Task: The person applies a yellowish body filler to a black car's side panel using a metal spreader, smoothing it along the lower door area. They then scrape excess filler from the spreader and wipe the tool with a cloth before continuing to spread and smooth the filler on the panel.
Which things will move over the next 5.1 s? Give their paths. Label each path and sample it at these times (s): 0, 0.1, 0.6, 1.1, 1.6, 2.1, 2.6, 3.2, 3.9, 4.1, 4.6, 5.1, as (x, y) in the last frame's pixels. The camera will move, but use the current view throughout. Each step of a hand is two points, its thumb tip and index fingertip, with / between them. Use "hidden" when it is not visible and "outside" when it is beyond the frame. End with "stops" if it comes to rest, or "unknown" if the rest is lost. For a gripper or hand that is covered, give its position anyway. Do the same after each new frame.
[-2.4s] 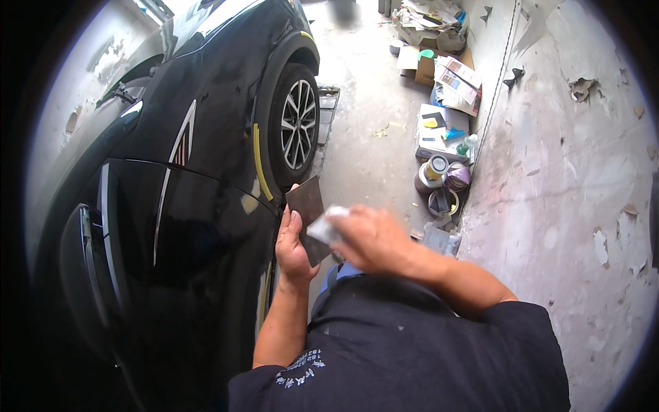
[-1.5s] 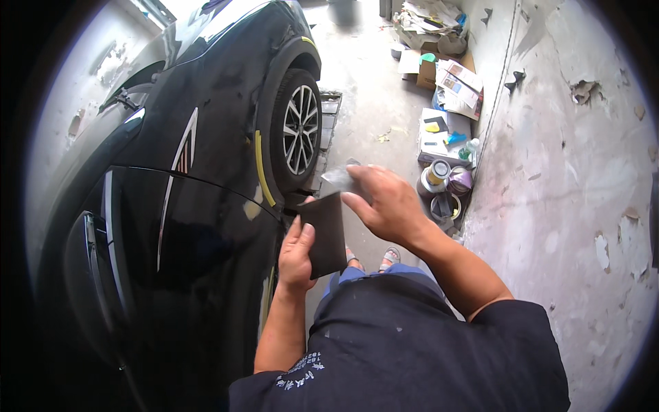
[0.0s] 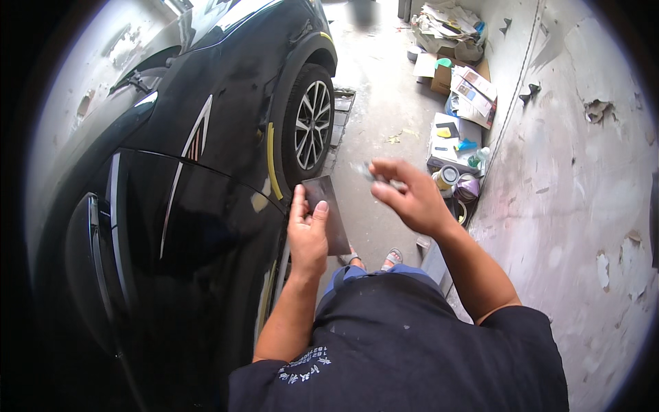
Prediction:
dark metal spreader: (327, 215) (317, 213) (314, 218) (309, 216) (310, 217) (309, 216) (307, 214) (304, 213) (329, 220) (321, 215) (322, 206) (328, 200)
filler-stained metal spreader: (379, 179) (376, 219) (372, 224) (342, 254) (339, 232) (340, 235) (343, 234) (344, 245) (349, 216) (355, 237) (340, 233) (339, 225)
left hand: (322, 205)/(308, 188) (314, 207)/(292, 190) (305, 210)/(289, 182) (301, 224)/(281, 189) (299, 225)/(280, 188) (295, 224)/(273, 186) (293, 222)/(269, 186) (291, 222)/(269, 184) (310, 218)/(301, 183) (308, 214)/(302, 181) (304, 232)/(306, 185) (315, 236)/(321, 187)
right hand: (374, 192)/(373, 168) (377, 230)/(371, 200) (374, 240)/(369, 211) (350, 265)/(346, 237) (346, 256)/(343, 226) (346, 258)/(345, 230) (349, 258)/(348, 229) (355, 257)/(350, 229) (355, 243)/(353, 218) (352, 248)/(350, 225) (351, 251)/(346, 223) (348, 240)/(342, 211)

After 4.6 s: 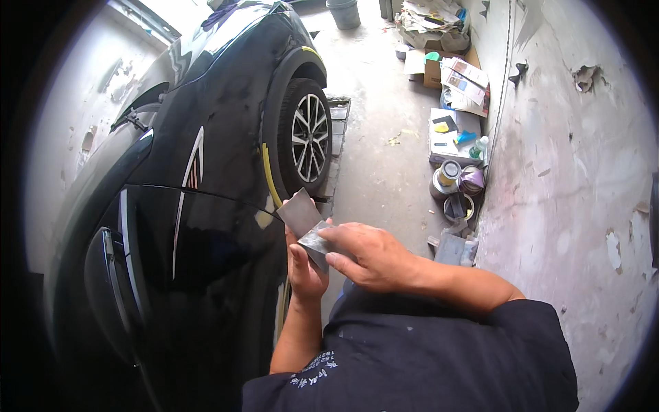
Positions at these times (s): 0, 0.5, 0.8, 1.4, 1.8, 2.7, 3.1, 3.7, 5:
dark metal spreader: (303, 220) (309, 214) (313, 232) (312, 248) (310, 241) (340, 229) (335, 217) (318, 181) (359, 77)
filler-stained metal spreader: (321, 243) (318, 237) (323, 212) (346, 216) (389, 225) (390, 261) (398, 232) (379, 154) (399, 55)
left hand: (285, 246)/(289, 202) (296, 248)/(305, 201) (310, 246)/(315, 206) (278, 235)/(313, 216) (296, 232)/(301, 213) (330, 224)/(326, 210) (329, 216)/(319, 200) (307, 155)/(313, 171) (354, 60)/(356, 60)
right hand: (332, 259)/(326, 234) (328, 249)/(319, 223) (330, 230)/(325, 206) (350, 230)/(347, 203) (389, 219)/(373, 193) (385, 246)/(368, 218) (392, 214)/(391, 187) (374, 144)/(381, 125) (399, 50)/(398, 37)

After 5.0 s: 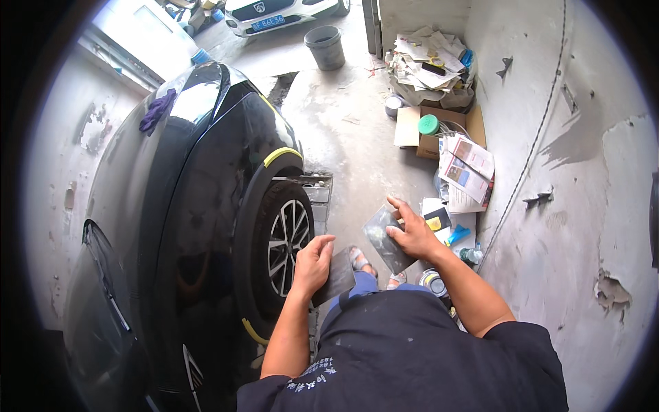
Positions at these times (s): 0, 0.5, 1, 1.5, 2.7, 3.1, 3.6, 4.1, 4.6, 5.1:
dark metal spreader: (336, 277) (309, 182) (317, 112) (331, 69) (331, 66) (333, 69) (329, 70) (334, 64) (331, 63) (323, 60)
filler-stained metal spreader: (390, 238) (378, 161) (348, 98) (355, 48) (339, 35) (331, 45) (368, 54) (370, 48) (370, 48) (357, 59)
left hand: (329, 245)/(331, 238) (299, 154)/(326, 162) (313, 100)/(330, 102) (321, 60)/(337, 65) (325, 58)/(330, 60) (325, 60)/(330, 63) (314, 65)/(318, 64) (320, 62)/(323, 58) (313, 57)/(321, 55) (306, 57)/(324, 47)
right hand: (391, 228)/(392, 195) (382, 154)/(383, 132) (348, 92)/(348, 81) (356, 44)/(351, 38) (341, 37)/(330, 25) (336, 49)/(323, 39) (367, 49)/(363, 46) (374, 45)/(367, 38) (374, 44)/(363, 39) (359, 57)/(344, 54)

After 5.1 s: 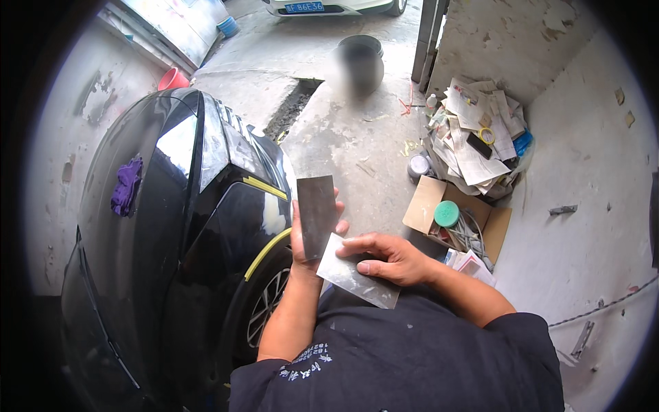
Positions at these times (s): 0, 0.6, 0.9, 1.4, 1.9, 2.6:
dark metal spreader: (317, 216) (324, 215) (322, 216) (316, 217) (329, 229) (304, 211)
filler-stained metal spreader: (358, 272) (347, 265) (346, 263) (340, 271) (354, 205) (362, 242)
left hand: (293, 201)/(324, 187) (306, 203)/(334, 201) (303, 203)/(330, 199) (299, 202)/(325, 198) (315, 205)/(328, 198) (295, 204)/(301, 204)
right hand: (362, 269)/(344, 245) (346, 249)/(335, 228) (344, 249)/(334, 229) (340, 253)/(331, 237) (358, 202)/(353, 179) (373, 239)/(368, 208)

